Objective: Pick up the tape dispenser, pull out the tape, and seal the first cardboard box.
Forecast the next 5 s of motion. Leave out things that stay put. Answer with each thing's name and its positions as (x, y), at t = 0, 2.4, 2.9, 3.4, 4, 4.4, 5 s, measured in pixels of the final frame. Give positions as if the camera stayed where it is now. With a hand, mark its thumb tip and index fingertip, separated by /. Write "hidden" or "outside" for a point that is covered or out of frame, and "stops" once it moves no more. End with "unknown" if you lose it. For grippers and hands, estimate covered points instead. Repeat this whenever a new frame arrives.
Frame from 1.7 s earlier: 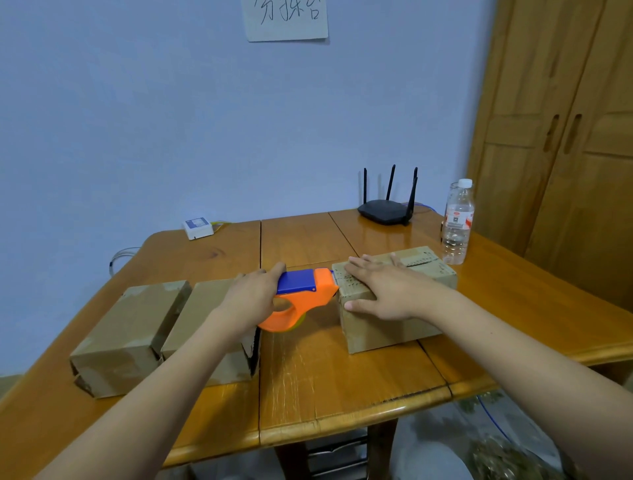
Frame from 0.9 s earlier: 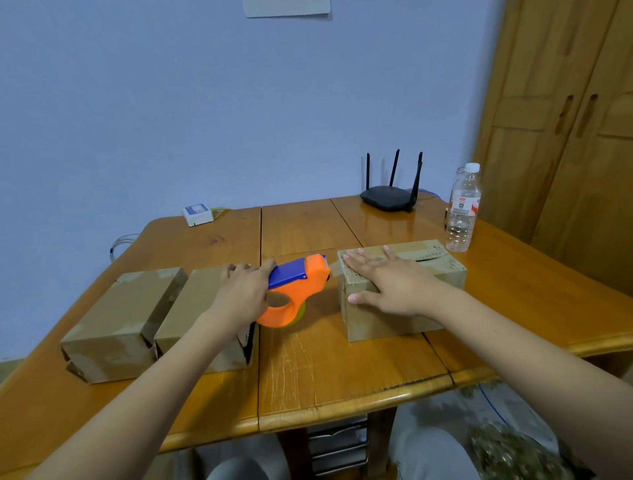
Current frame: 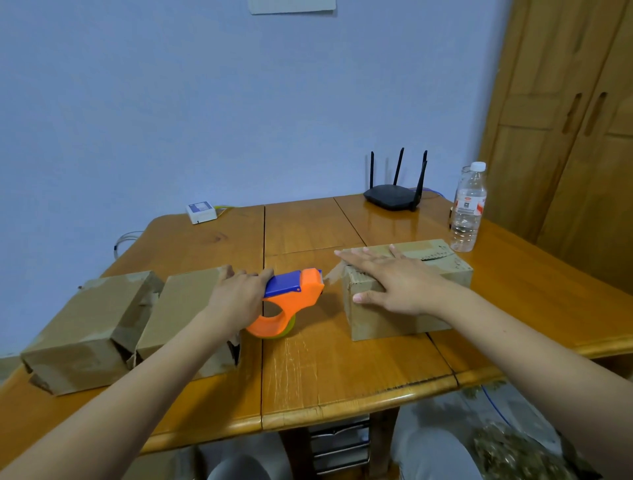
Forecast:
orange and blue tape dispenser: (283, 300) (308, 298) (287, 231) (341, 264) (307, 255) (310, 248) (287, 250)
brown cardboard box: (407, 291) (407, 291) (407, 291) (408, 293) (405, 291) (386, 264) (352, 268)
left hand: (253, 289)/(267, 280) (305, 268)/(297, 273) (275, 251)/(277, 244) (338, 288)/(343, 271) (308, 279)/(308, 261) (310, 273)/(313, 257) (288, 271)/(291, 250)
right hand: (352, 297)/(338, 248) (357, 295)/(340, 253) (394, 229)/(398, 212) (393, 250)/(414, 242) (438, 248)/(452, 259) (427, 215)/(434, 240) (405, 270)/(399, 252)

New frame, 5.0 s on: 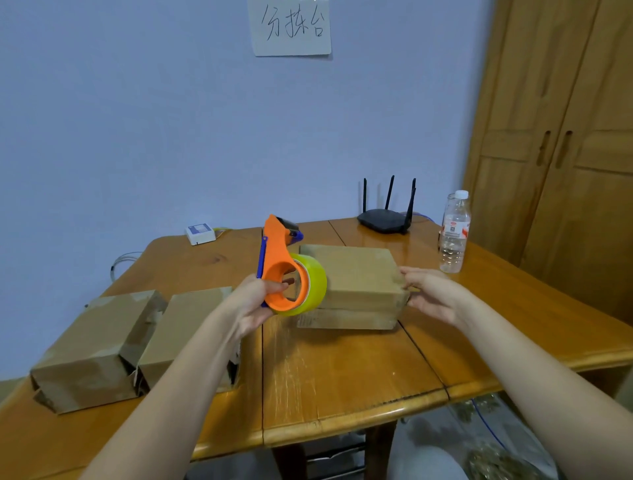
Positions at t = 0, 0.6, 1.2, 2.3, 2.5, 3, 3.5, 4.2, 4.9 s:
orange and blue tape dispenser: (289, 269) (275, 286) (281, 287) (275, 287) (276, 289) (276, 303) (274, 307) (229, 309) (230, 285)
brown cardboard box: (349, 287) (340, 308) (346, 311) stops
left hand: (289, 290)/(293, 269) (276, 306)/(278, 287) (277, 305)/(282, 288) (264, 302)/(271, 295) (273, 292)/(279, 297) (261, 319)/(272, 316) (258, 329)/(275, 324) (201, 318)/(211, 322) (211, 280)/(237, 270)
right hand: (398, 288)/(392, 272) (392, 302)/(395, 262) (385, 271)/(383, 276) (320, 244)/(323, 238) (321, 249)/(327, 242) (330, 261)/(332, 263) (345, 252)/(347, 256) (376, 273)/(364, 270) (370, 236)/(365, 263)

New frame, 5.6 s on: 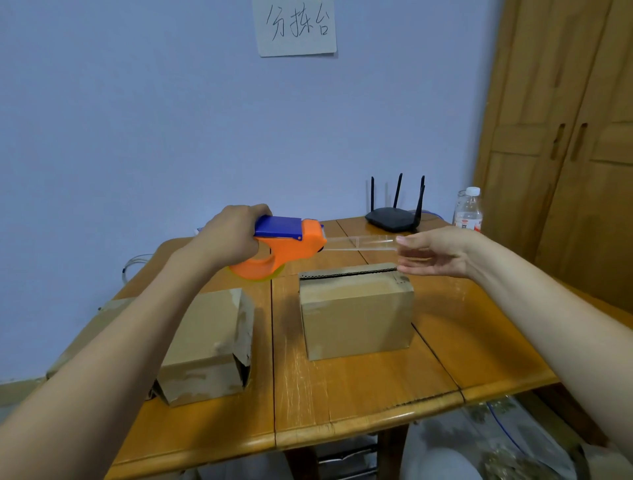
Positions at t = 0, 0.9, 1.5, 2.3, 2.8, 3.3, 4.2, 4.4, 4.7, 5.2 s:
orange and blue tape dispenser: (278, 244) (306, 239) (327, 235) (360, 229) (365, 228) (363, 227) (383, 227) (384, 228) (380, 227) (372, 226)
left hand: (247, 239)/(270, 222) (280, 231)/(301, 213) (312, 217)/(327, 208) (353, 203)/(357, 208) (362, 201)/(360, 204) (359, 203)/(358, 205) (379, 204)/(378, 208) (379, 204)/(379, 208) (377, 204)/(376, 208) (368, 202)/(369, 206)
right hand: (393, 245)/(394, 246) (418, 236)/(416, 235) (427, 267)/(423, 266) (417, 295)/(416, 295) (401, 303)/(402, 305) (414, 304)/(412, 300) (376, 286)/(392, 266) (372, 297)/(383, 275) (374, 295)/(391, 267) (378, 299)/(382, 279)

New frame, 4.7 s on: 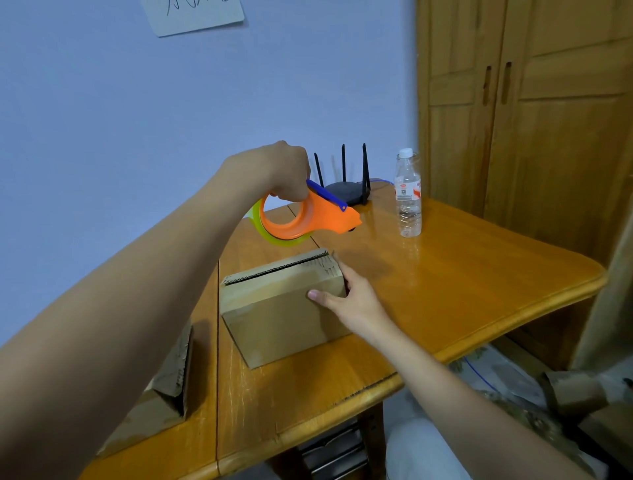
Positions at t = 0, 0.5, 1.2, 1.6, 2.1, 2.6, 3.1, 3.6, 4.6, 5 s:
orange and blue tape dispenser: (303, 212) (294, 212) (291, 214) (284, 218) (272, 228) (261, 252) (254, 260) (252, 266) (252, 266) (240, 268)
left hand: (292, 188)/(295, 191) (283, 187)/(288, 190) (280, 189)/(283, 191) (271, 193)/(279, 195) (255, 205)/(271, 202) (245, 226)/(261, 217) (236, 239)/(252, 228) (230, 247)/(248, 234) (228, 247)/(247, 235) (215, 247)/(237, 236)
right hand: (306, 288)/(325, 251) (312, 291)/(316, 267) (320, 265)/(343, 247) (323, 255)/(322, 247) (296, 271)/(317, 235) (302, 276)/(309, 257) (302, 280)/(311, 249) (307, 282)/(311, 260) (305, 277)/(308, 275) (305, 278)/(303, 263)

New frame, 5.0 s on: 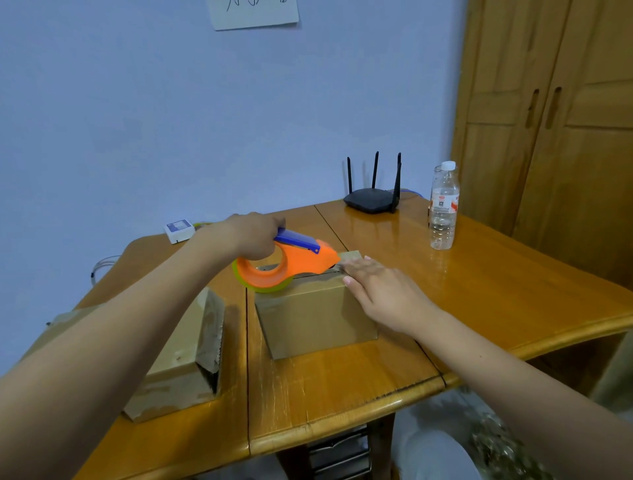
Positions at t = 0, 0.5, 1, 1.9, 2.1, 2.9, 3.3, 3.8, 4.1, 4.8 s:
orange and blue tape dispenser: (283, 258) (278, 260) (249, 270) (253, 270) (254, 270) (215, 283) (218, 287) (220, 286) (236, 283) (243, 302)
left hand: (263, 234)/(282, 227) (259, 235)/(279, 228) (221, 250)/(242, 243) (227, 250)/(248, 244) (230, 260)/(248, 250) (181, 266)/(204, 260) (188, 273)/(207, 264) (193, 274)/(210, 262) (204, 268)/(224, 258) (214, 299)/(227, 284)
right hand: (348, 275)/(344, 261) (348, 276)/(345, 262) (347, 276)/(341, 265) (308, 286)/(311, 262) (306, 289)/(311, 263) (309, 291)/(312, 264) (308, 297)/(311, 251) (301, 317)/(295, 250) (329, 319)/(313, 251) (302, 303)/(299, 251)

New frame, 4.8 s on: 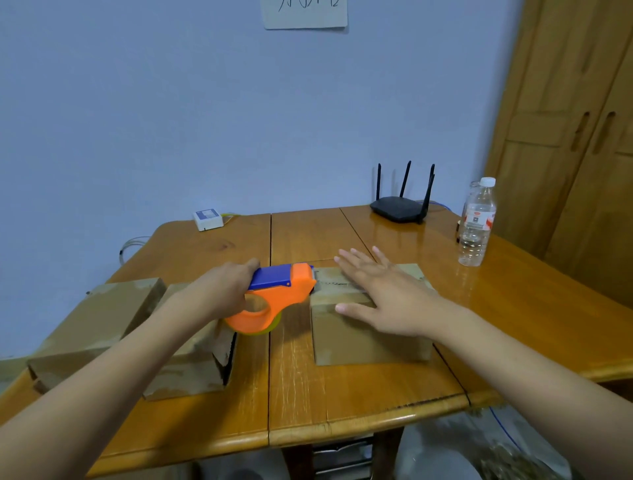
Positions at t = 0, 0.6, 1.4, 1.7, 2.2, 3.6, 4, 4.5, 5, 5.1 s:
orange and blue tape dispenser: (271, 295) (270, 298) (272, 300) (270, 303) (269, 306) (280, 324) (280, 323) (271, 324) stops
left hand: (244, 289)/(258, 276) (247, 294)/(259, 278) (247, 294)/(256, 280) (238, 294)/(250, 286) (235, 301)/(249, 292) (253, 315)/(266, 302) (252, 313)/(266, 302) (238, 319)/(254, 310) stops
right hand: (335, 303)/(334, 251) (340, 311)/(342, 272) (329, 317)/(325, 275) (331, 316)/(324, 274) (333, 316)/(325, 274) (322, 313)/(317, 270) (329, 324)/(312, 284) (331, 322)/(318, 283) (333, 321)/(319, 285) (337, 321)/(322, 285)

